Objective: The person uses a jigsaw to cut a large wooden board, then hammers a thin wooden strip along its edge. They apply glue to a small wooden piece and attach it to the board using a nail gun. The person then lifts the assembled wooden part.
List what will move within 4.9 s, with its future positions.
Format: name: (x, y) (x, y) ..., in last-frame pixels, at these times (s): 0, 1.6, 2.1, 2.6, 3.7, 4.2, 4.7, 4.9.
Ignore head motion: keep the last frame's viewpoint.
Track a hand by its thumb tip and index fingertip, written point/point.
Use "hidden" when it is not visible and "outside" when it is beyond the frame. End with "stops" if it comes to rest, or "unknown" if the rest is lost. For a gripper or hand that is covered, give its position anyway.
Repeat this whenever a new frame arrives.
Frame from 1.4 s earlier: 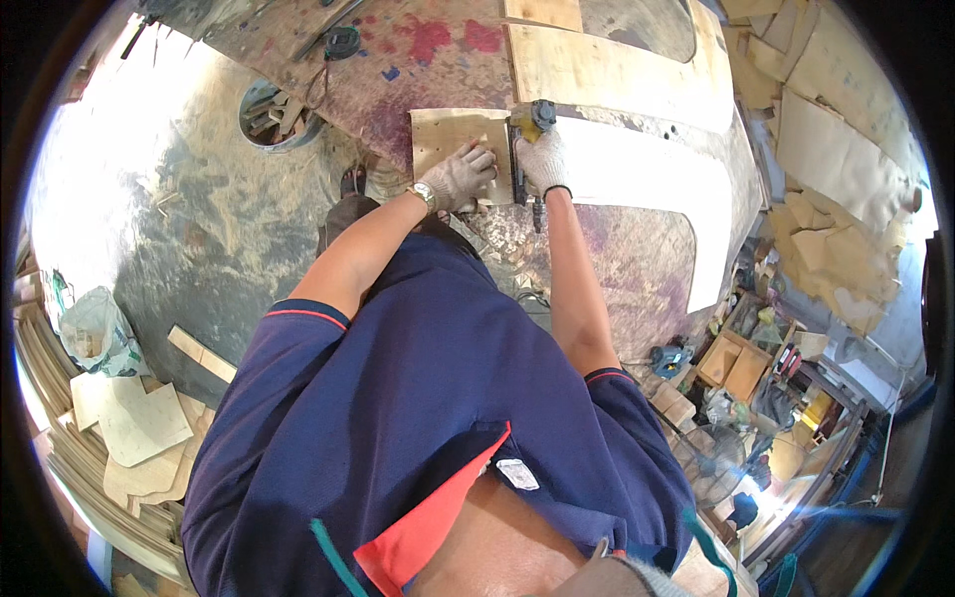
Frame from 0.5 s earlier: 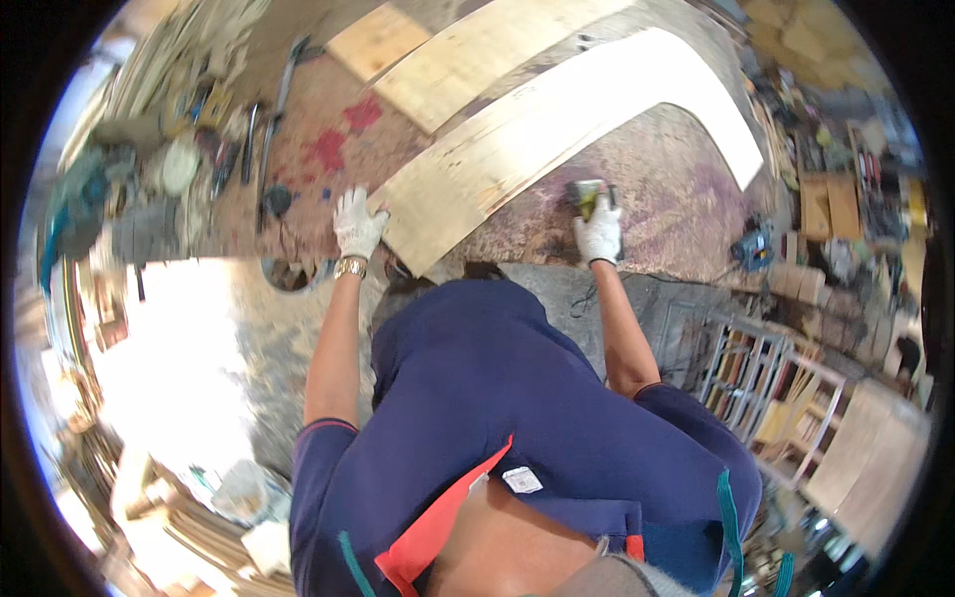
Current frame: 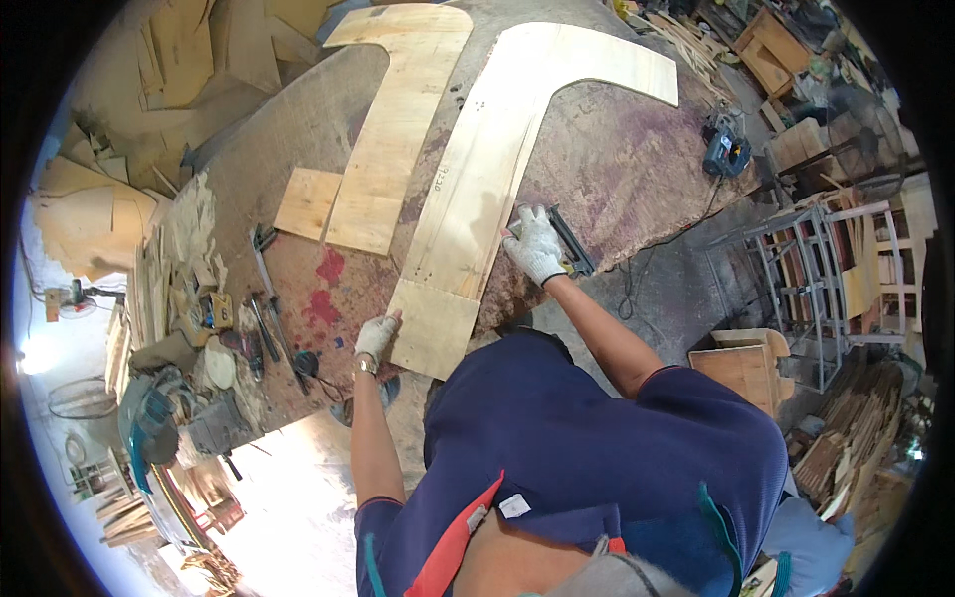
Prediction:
large curved L-shaped plywood board with joined end piece: (489, 152) (529, 184) (520, 206) (526, 179) hidden (540, 184) stops
yellow and black pneumatic nail gun: (564, 237) (564, 237) (568, 247) (559, 243) (490, 308) (440, 285) (388, 277) (393, 277)
left hand: (399, 312)/(398, 330) (369, 406)/(361, 399) (375, 416)/(364, 384) (418, 345)/(409, 318) unknown
right hand: (505, 233)/(519, 208) (531, 125)/(498, 112) (503, 235)/(504, 214) (531, 277)/(545, 237) (516, 307)/(524, 295) (484, 273)/(493, 261) (447, 238)/(453, 233) (454, 240)/(459, 238)

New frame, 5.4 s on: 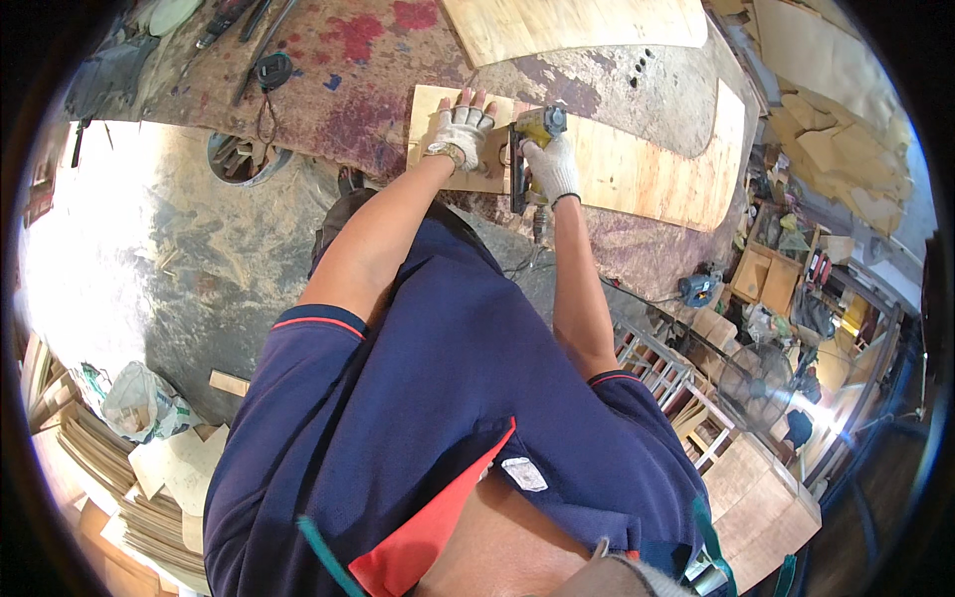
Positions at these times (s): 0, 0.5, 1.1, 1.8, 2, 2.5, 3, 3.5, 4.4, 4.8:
large curved L-shaped plywood board with joined end piece: (624, 170) (622, 169) (620, 169) (617, 170) (616, 170) (622, 170) (617, 170) (588, 160) (576, 162) (583, 137)
yellow and black pneumatic nail gun: (533, 134) (530, 161) (528, 181) (526, 197) (536, 179) (537, 118) (563, 188) (568, 260) (631, 239) (629, 241)
right hand: (527, 145)/(528, 139) (523, 170)/(524, 168) (516, 190)/(519, 186) (514, 206)/(525, 198) (523, 186)/(532, 182) (526, 124)/(529, 124) (552, 188)/(558, 192) (557, 256)/(563, 255) (613, 244)/(639, 239) (616, 240)/(631, 245)

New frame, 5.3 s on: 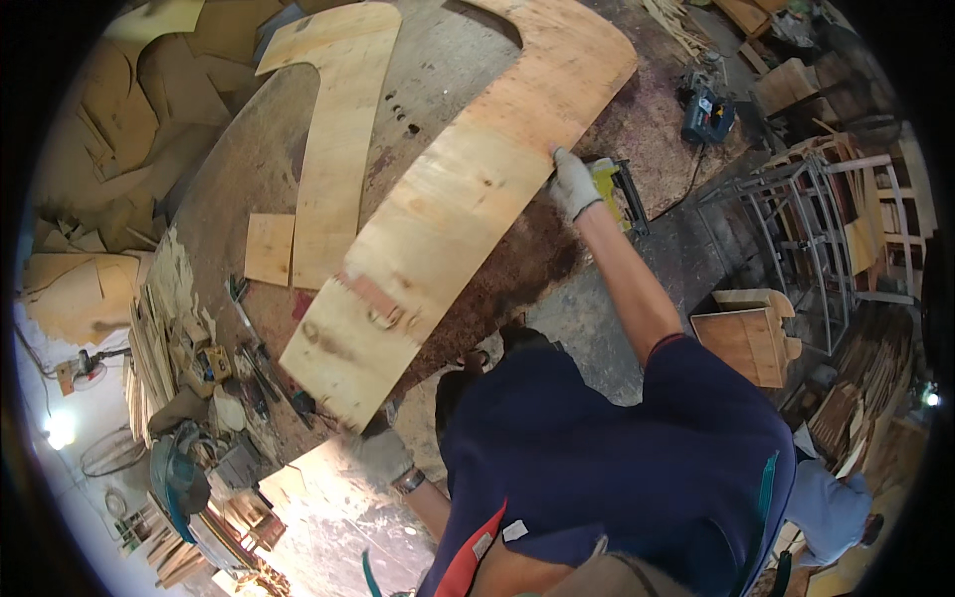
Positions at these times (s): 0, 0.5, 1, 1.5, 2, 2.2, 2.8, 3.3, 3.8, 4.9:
large curved L-shaped plywood board with joined end piece: (466, 187) (415, 305) (437, 278) (475, 272) (496, 236) (562, 257) (691, 241) (759, 230) (778, 213) (723, 382)
left hand: (357, 401)/(353, 391) (336, 419)/(345, 390) (336, 381)/(347, 353) (335, 277)/(356, 259) (417, 152)/(429, 146) (498, 161)/(500, 155) (655, 166)/(648, 158) (746, 159)/(743, 160) (762, 147)/(755, 146) (782, 274)/(770, 278)
right hand: (548, 139)/(535, 139) (472, 333)/(455, 333) (482, 313)/(475, 299) (500, 351)/(513, 322) (544, 327)/(546, 316) (591, 351)/(590, 340) (700, 351)/(692, 335) (761, 323)/(752, 313) (788, 303)/(781, 293) (706, 425)/(698, 416)

